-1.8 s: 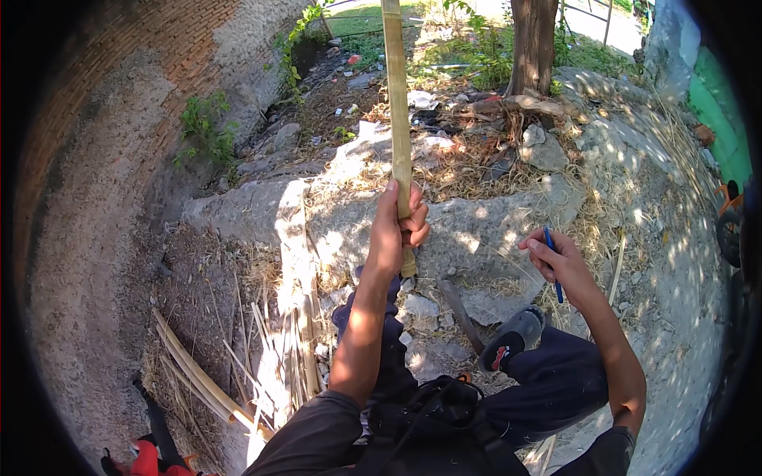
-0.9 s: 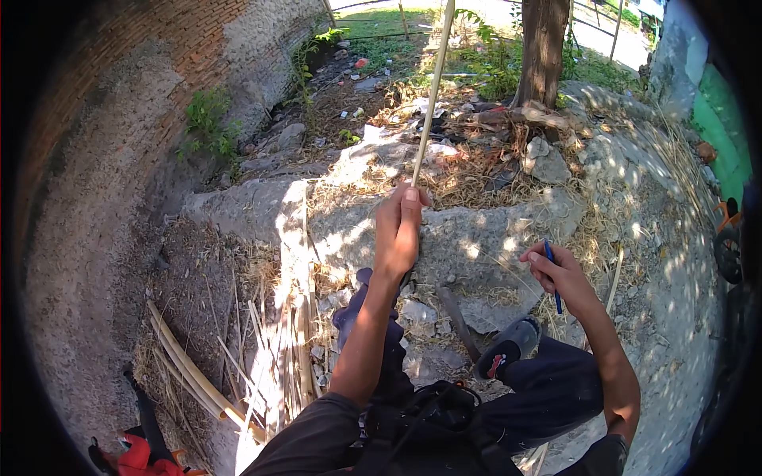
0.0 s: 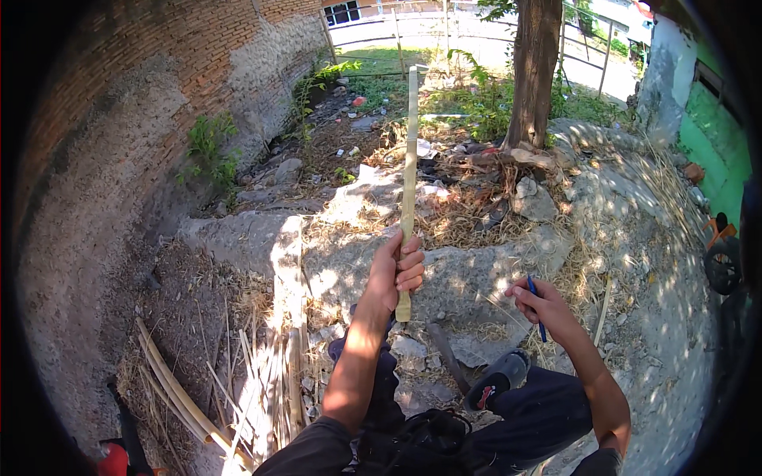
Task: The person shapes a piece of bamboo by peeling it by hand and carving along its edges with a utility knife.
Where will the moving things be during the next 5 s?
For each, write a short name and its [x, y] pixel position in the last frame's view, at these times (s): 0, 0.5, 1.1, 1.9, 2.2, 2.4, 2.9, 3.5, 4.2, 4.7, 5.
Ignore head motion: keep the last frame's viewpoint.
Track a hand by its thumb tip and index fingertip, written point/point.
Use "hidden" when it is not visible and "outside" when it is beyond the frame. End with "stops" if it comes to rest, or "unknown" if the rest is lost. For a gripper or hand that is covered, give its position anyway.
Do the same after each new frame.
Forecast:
long flat bamboo strip: [411, 173] [403, 181] [403, 182] [237, 310] [229, 260] [232, 263] [238, 229] [371, 156] [251, 350] [292, 66] [440, 173]
left hand: [400, 228]/[404, 252] [399, 229]/[403, 251] [398, 227]/[406, 251] [335, 235]/[362, 267] [332, 233]/[359, 267] [334, 232]/[362, 266] [336, 228]/[361, 262] [390, 226]/[388, 253] [202, 283]/[261, 274] [326, 79]/[343, 114] [410, 208]/[408, 230]

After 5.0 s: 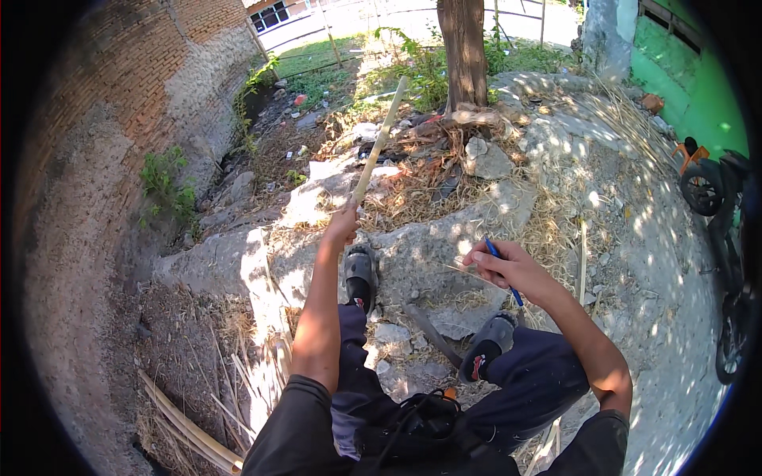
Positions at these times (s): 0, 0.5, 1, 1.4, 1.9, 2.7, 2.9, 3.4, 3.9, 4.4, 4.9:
long flat bamboo strip: [375, 152] [349, 130] [337, 106] [363, 121] [351, 125] [348, 131] [348, 131] [364, 133] [378, 143] [428, 145] [501, 228]
blue utility knife: [502, 269] [497, 270] [494, 270] [497, 259] [496, 261] [493, 262] [492, 262] [493, 247] [491, 227] [476, 248] [485, 255]
left hand: [353, 195]/[356, 217] [346, 179]/[358, 201] [333, 170]/[355, 194] [358, 179]/[381, 205] [348, 181]/[376, 208] [340, 182]/[370, 209] [340, 183]/[369, 210] [348, 190]/[373, 222] [360, 207]/[375, 241] [383, 214]/[400, 252] [420, 255]/[411, 291]
right hand: [475, 255]/[467, 265] [471, 256]/[464, 268] [467, 258]/[461, 268] [475, 240]/[467, 251] [475, 240]/[466, 257] unknown

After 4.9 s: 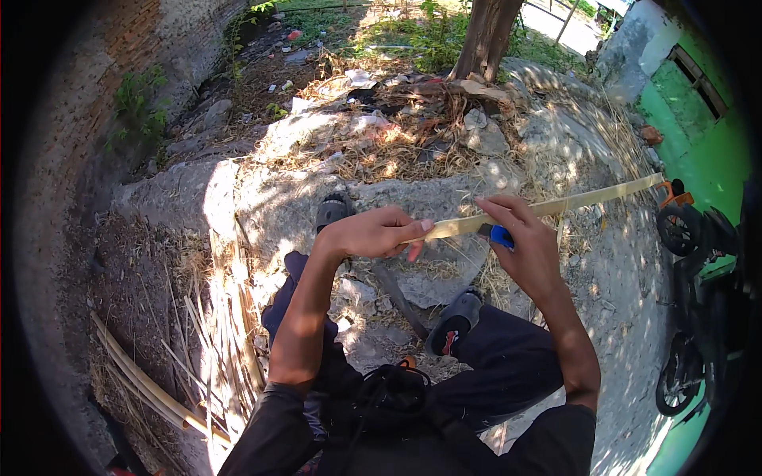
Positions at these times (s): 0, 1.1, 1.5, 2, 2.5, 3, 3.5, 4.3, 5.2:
long flat bamboo strip: [524, 212] [465, 210] [456, 222] [453, 217] [456, 214] [453, 218] stops
blue utility knife: [500, 236] [506, 231] [492, 241] [492, 240] [491, 242] [488, 244] stops
left hand: [433, 220]/[410, 258] [424, 171]/[433, 162] [425, 172]/[438, 166] [427, 171]/[440, 166] [417, 163]/[432, 167] [414, 161]/[434, 167] [413, 163]/[435, 166] [409, 160]/[434, 166] [409, 159]/[429, 157]
right hand: [493, 236]/[483, 202] [476, 237]/[484, 225] [461, 253]/[476, 246] [461, 251]/[472, 248] [461, 252]/[472, 249] [459, 255]/[469, 251] stops

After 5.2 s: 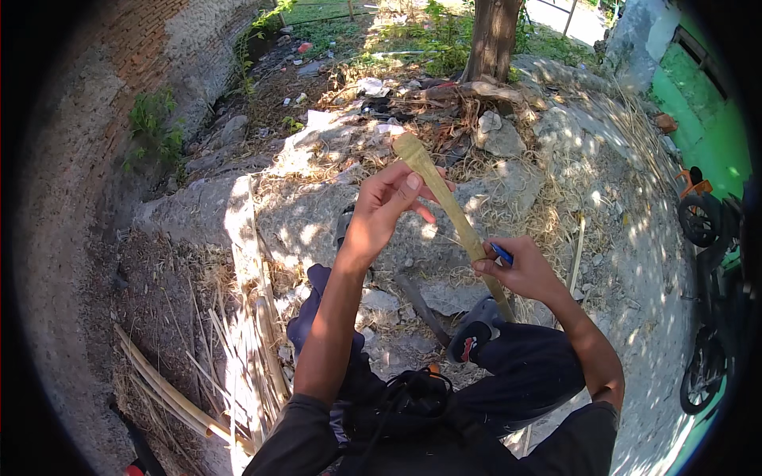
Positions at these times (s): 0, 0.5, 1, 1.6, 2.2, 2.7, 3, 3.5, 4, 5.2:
long flat bamboo strip: [466, 232] [460, 238] [461, 239] [449, 208] [486, 198] [435, 121] [446, 78] [412, 109] [380, 84] [397, 76]
blue utility knife: [501, 253] [500, 255] [499, 253] [560, 221] [604, 229] [588, 238] [551, 234] [502, 248] [519, 238] [521, 243]
left hand: [415, 174]/[438, 169] [384, 166]/[411, 144] [355, 151]/[399, 147] [242, 162]/[260, 165] [226, 177]/[234, 184] [228, 173]/[255, 158] [414, 166]/[409, 153] [468, 200]/[462, 185] [422, 175]/[420, 152] [405, 162]/[408, 164]
right hand: [475, 269]/[485, 262] [475, 273]/[480, 258] [473, 267]/[482, 257] [544, 217]/[535, 215] [607, 233]/[612, 201] [575, 231]/[580, 224] [538, 224]/[537, 219] [482, 235]/[478, 227] [502, 215]/[486, 213] [505, 227]/[488, 230]

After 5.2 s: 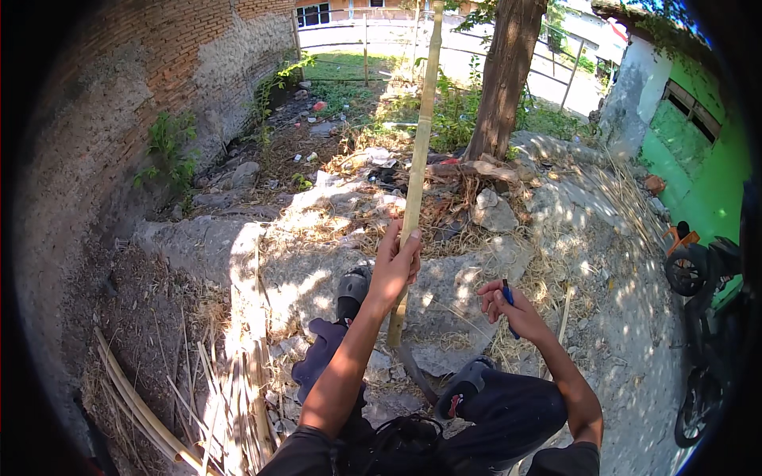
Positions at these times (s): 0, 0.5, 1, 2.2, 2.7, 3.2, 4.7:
long flat bamboo strip: [419, 161] [423, 165] [425, 167] [426, 166] [428, 163] [432, 163] [423, 200]

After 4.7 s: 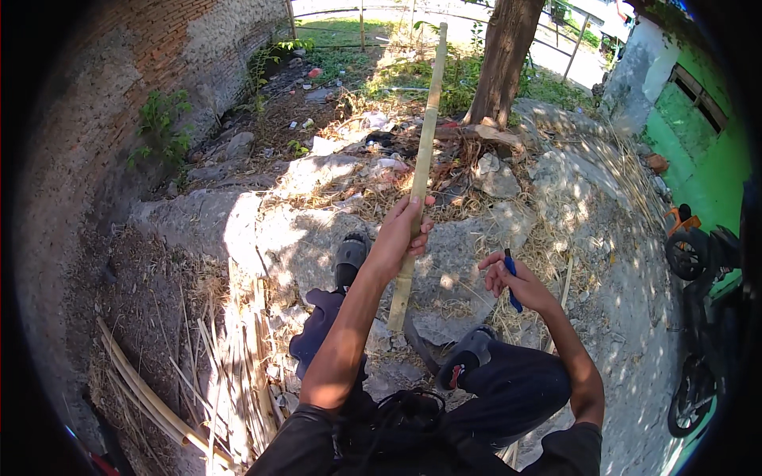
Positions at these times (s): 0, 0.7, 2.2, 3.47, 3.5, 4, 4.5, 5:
long flat bamboo strip: [424, 161] [402, 165] [358, 154] [266, 188] [266, 185] [292, 162] [337, 165] [393, 167]
blue utility knife: [512, 278] [511, 278] [463, 277] [444, 254] [444, 253] [471, 271] [470, 260] [479, 259]
left hand: [417, 198]/[434, 202] [406, 190]/[422, 190] [378, 176]/[394, 182] [313, 184]/[328, 227] [315, 184]/[330, 227] [339, 179]/[342, 220] [371, 177]/[371, 216] [414, 188]/[408, 222]
right hand: [498, 262]/[483, 269] [496, 263]/[482, 270] [436, 295]/[434, 284] [416, 268]/[417, 266] [417, 267]/[418, 265] [452, 256]/[442, 262] [459, 265]/[454, 261] [468, 260]/[463, 252]

